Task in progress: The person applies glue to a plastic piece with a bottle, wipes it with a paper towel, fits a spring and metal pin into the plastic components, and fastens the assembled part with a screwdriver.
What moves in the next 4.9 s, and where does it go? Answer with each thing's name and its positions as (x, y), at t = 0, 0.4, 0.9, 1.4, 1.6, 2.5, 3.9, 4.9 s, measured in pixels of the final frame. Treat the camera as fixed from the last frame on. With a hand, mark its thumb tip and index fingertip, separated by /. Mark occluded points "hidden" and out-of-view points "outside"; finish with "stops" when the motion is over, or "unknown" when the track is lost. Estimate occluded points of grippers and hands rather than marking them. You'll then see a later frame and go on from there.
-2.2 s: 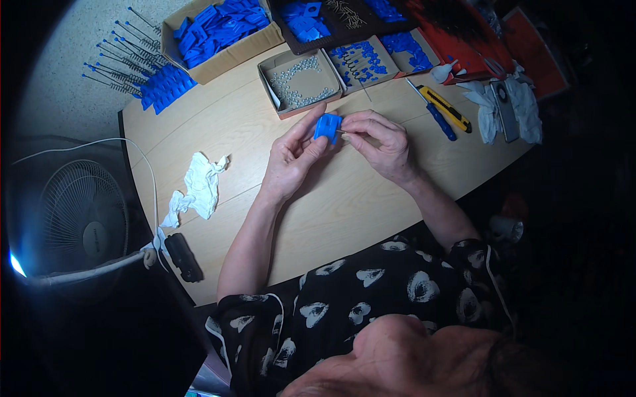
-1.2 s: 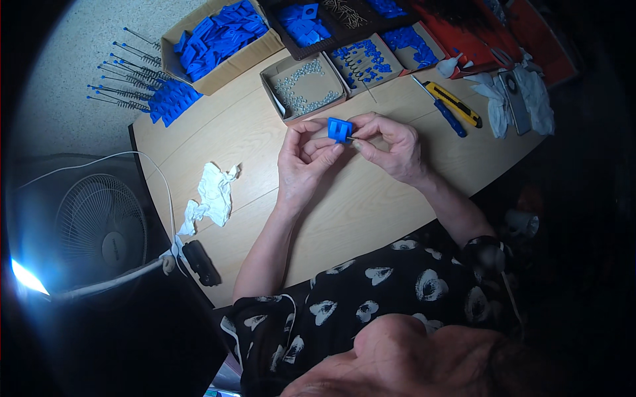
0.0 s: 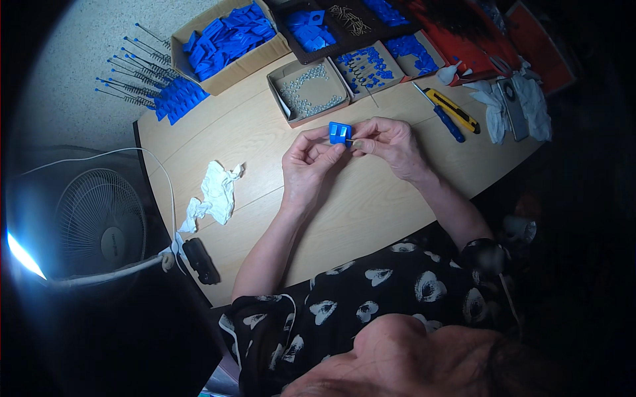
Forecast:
blue plastic bracket: (340, 133) (341, 135) (345, 128) (324, 130) (308, 131) (410, 164) (324, 120) (331, 119)
left hand: (340, 148)/(332, 132) (346, 150)/(335, 129) (312, 113)/(313, 102) (314, 75)/(311, 73) (301, 84)/(300, 84) (411, 142)/(413, 132) (314, 126)/(312, 119) (319, 128)/(319, 120)
right hand: (359, 143)/(356, 139) (359, 138)/(356, 137) (362, 130)/(358, 129) (348, 132)/(344, 131) (315, 130)/(317, 131) (435, 178)/(428, 171) (342, 119)/(338, 116) (340, 123)/(341, 115)

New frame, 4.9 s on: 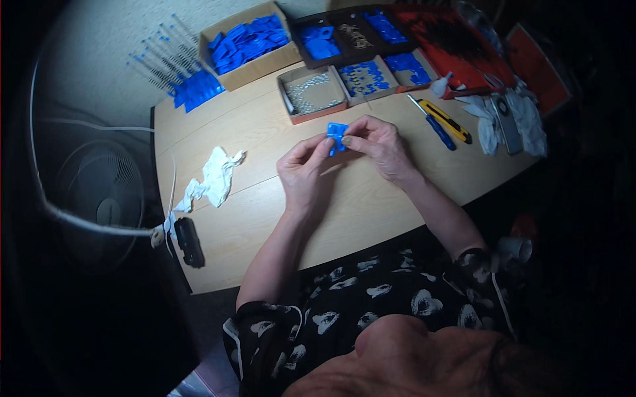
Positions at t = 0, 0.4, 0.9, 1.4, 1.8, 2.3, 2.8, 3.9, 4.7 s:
blue plastic bracket: (337, 136) (336, 143) (333, 140) (318, 131) (321, 132) (325, 133) stops
blue-handled screwdriver: (435, 126) (435, 126) (435, 126) (433, 124) (407, 139) (377, 157) (379, 157) (377, 151) (375, 151)
left hand: (325, 144)/(325, 137) (325, 145)/(326, 141) (320, 138)/(322, 136) (304, 131)/(310, 128) (308, 133)/(312, 131) (311, 134)/(316, 132) stops
right hand: (345, 140)/(346, 133) (342, 148)/(350, 140) (341, 147)/(342, 138) (438, 132)/(443, 120) (420, 146)/(417, 140) (385, 166)/(391, 153) (386, 166)/(391, 154) (396, 162)/(397, 142) (395, 156)/(393, 137)

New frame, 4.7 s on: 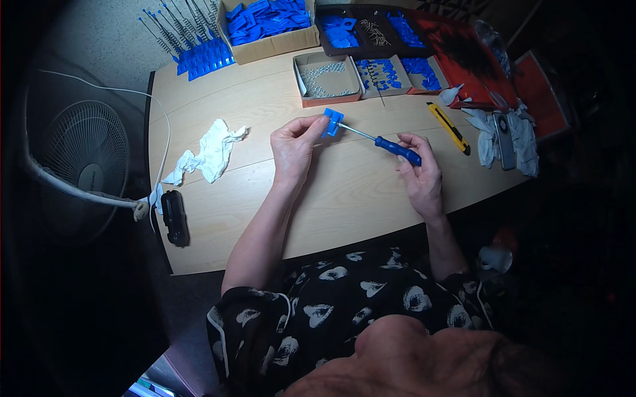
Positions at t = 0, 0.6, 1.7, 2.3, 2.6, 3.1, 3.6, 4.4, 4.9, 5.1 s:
blue plastic bracket: (333, 122) (330, 123) (331, 124) (329, 125) (331, 123) (331, 124) (344, 125) stops
left hand: (324, 120)/(324, 118) (322, 121)/(322, 120) (322, 122)/(322, 120) (320, 122)/(320, 120) (321, 120)/(321, 118) (322, 122)/(321, 119) (335, 128)/(334, 120) stops
right hand: (403, 152)/(403, 134) (397, 156)/(398, 138) (398, 158)/(397, 145) (398, 159)/(397, 145) (401, 157)/(400, 142) (394, 162)/(393, 144) (407, 160)/(407, 145) (405, 159)/(404, 146) (407, 158)/(410, 144) (402, 161)/(404, 148)

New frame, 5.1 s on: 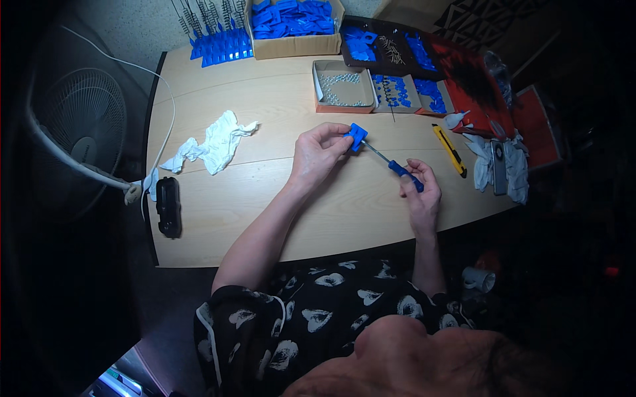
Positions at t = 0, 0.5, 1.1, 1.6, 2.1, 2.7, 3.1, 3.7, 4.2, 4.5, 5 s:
blue plastic bracket: (357, 137) (355, 138) (348, 146) (352, 151) (352, 151) (352, 151) (352, 151) (352, 151) (369, 156) (369, 162) (364, 149)
blue-handled screwdriver: (396, 167) (394, 168) (386, 170) (382, 170) (378, 170) (373, 163) (397, 176) (392, 173) (394, 158) (381, 153) (406, 177)
left hand: (350, 139)/(350, 131) (348, 140)/(348, 131) (342, 142)/(339, 136) (481, 292)/(534, 285) (447, 309)/(473, 313) (498, 316)/(528, 280) (415, 207)/(435, 165) (341, 152)/(343, 145) (361, 162)/(355, 140) (364, 169)/(361, 146) (349, 146)/(355, 129)
right hand: (406, 176)/(408, 164) (402, 178)/(403, 168) (397, 178)/(400, 169) (395, 181)/(398, 168) (396, 181)/(398, 172) (392, 183)/(398, 173) (397, 188)/(404, 178) (396, 184)/(401, 175) (397, 170)/(397, 162) (387, 167)/(385, 161) (410, 189)/(412, 178)

